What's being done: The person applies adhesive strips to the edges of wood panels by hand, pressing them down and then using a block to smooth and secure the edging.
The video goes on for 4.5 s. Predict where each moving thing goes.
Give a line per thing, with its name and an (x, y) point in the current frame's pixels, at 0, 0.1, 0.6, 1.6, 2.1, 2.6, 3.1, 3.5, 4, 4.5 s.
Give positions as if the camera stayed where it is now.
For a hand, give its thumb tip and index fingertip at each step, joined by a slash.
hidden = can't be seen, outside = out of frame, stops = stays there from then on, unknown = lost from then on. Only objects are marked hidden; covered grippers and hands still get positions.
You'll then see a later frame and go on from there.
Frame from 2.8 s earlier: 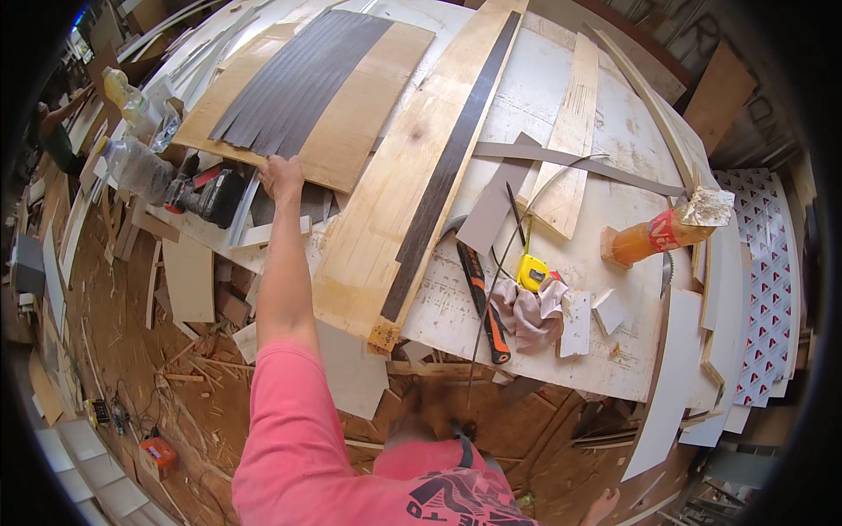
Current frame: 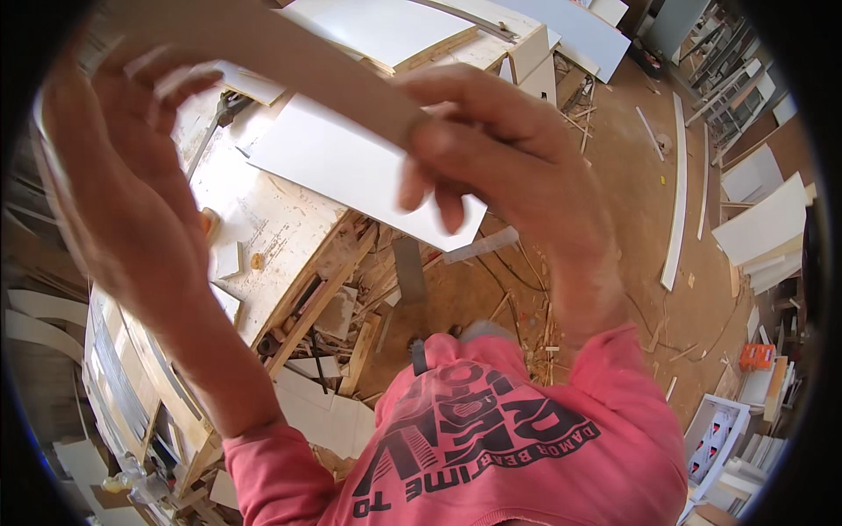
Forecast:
dark brown edge banding strip: (322, 76) (565, 102) (496, 154) (491, 161) (527, 171) (511, 156) (489, 243) (483, 241) (481, 233) (480, 232)
large white laminated panel: (358, 168) (358, 168) (393, 180) (372, 185) (393, 178) (408, 169) (426, 186) stops
right hand: (420, 129)/(377, 91) (570, 68)/(537, 54) (515, 152)/(501, 148) (500, 165)/(485, 157) (481, 167)/(473, 171) (492, 149)/(484, 149) (500, 239)/(480, 243) (498, 231)/(478, 231) (527, 204)/(520, 202) (530, 194)/(530, 195)

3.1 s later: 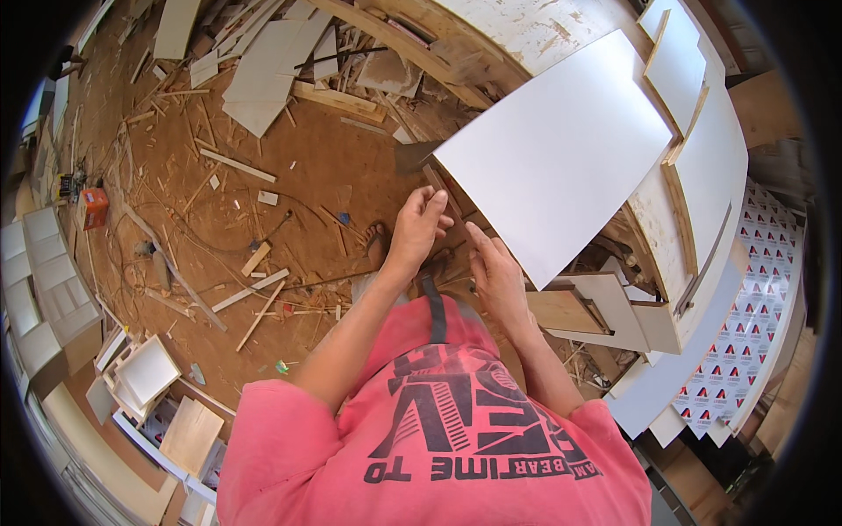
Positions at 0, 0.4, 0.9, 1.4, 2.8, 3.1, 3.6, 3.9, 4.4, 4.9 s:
dark brown edge banding strip: (474, 241) (476, 232) (485, 232) (487, 230) (486, 232) (485, 230) (485, 229) (486, 228) (485, 226) (481, 219)
left hand: (441, 194)/(443, 199) (453, 176)/(450, 191) (454, 171)/(446, 197) (458, 169)/(458, 188) (449, 168)/(458, 175) (448, 165)/(457, 173) (449, 166)/(458, 174) (448, 167)/(456, 172) (447, 167)/(456, 171) (437, 172)/(424, 155)
right hand: (478, 255)/(474, 228) (487, 253)/(489, 228) (514, 296)/(516, 287) (525, 301)/(522, 300) (534, 297)/(534, 298) (530, 298)/(531, 300) (533, 295)/(534, 300) stops

